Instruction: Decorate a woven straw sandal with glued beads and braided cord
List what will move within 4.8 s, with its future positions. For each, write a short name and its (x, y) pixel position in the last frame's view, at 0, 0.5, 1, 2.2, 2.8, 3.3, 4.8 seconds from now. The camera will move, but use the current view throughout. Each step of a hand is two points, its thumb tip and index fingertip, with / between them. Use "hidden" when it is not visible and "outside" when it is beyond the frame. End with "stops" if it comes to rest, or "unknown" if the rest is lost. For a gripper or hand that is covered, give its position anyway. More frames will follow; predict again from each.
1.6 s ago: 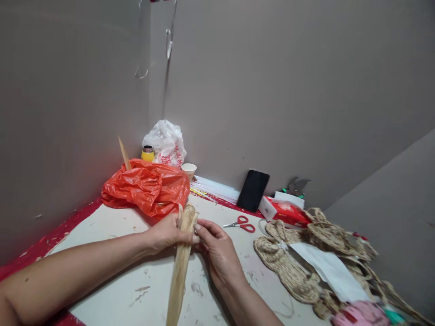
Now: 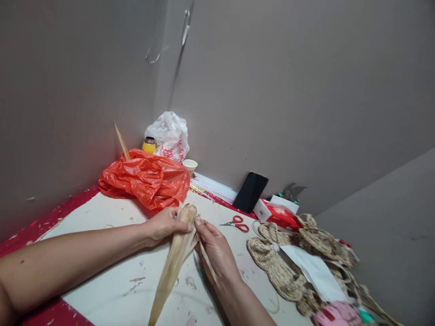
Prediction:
wide dried corn husk: (176, 254) (183, 253) (171, 223) (173, 255) (161, 265) (169, 263) (179, 261)
narrow corn husk strip: hidden (206, 227) (292, 243) (216, 274) (188, 257) (197, 230) (214, 233)
left hand: (196, 231)/(198, 223) (186, 216)/(185, 210) (181, 209)/(179, 205) (195, 226)/(196, 221) (201, 240)/(207, 237) (201, 239)/(200, 229) (198, 230)/(200, 222)
right hand: (195, 219)/(193, 218) (215, 214)/(214, 216) (393, 210)/(391, 215) (192, 226)/(197, 231) (219, 209)/(201, 215) (200, 218)/(201, 230) (196, 226)/(203, 233)

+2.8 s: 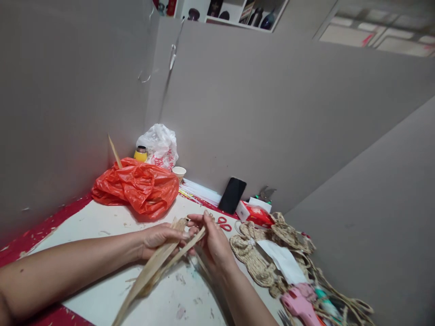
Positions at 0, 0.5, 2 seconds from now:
wide dried corn husk: (155, 263) (162, 260) (171, 258)
narrow corn husk strip: (179, 254) (186, 230) (201, 232)
left hand: (189, 238)/(194, 235) (189, 237)/(189, 229) (186, 230)/(188, 223)
right hand: (204, 211)/(189, 217) (189, 219)/(189, 230) (185, 227)/(191, 233)

